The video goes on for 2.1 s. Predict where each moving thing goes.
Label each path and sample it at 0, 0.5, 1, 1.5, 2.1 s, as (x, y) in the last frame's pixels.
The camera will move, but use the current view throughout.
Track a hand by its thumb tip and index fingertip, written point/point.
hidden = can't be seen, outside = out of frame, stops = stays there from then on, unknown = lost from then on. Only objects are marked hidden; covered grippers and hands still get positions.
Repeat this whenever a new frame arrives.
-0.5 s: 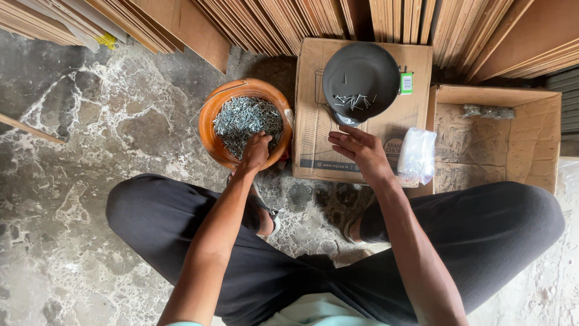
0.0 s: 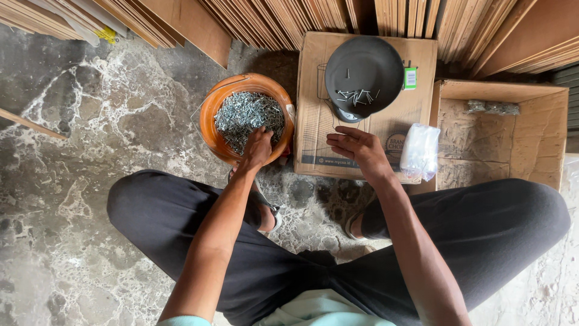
pinch of small silver screws: hidden hidden hidden (265, 127) (326, 139)
left hand: (269, 147)/(272, 135) (268, 148)/(273, 136) (273, 134)/(269, 137) (270, 127)/(271, 126) (325, 138)/(328, 135)
right hand: (338, 138)/(336, 129) (333, 144)/(328, 135) (329, 146)/(326, 138) (329, 148)/(325, 139) (324, 145)/(322, 138)

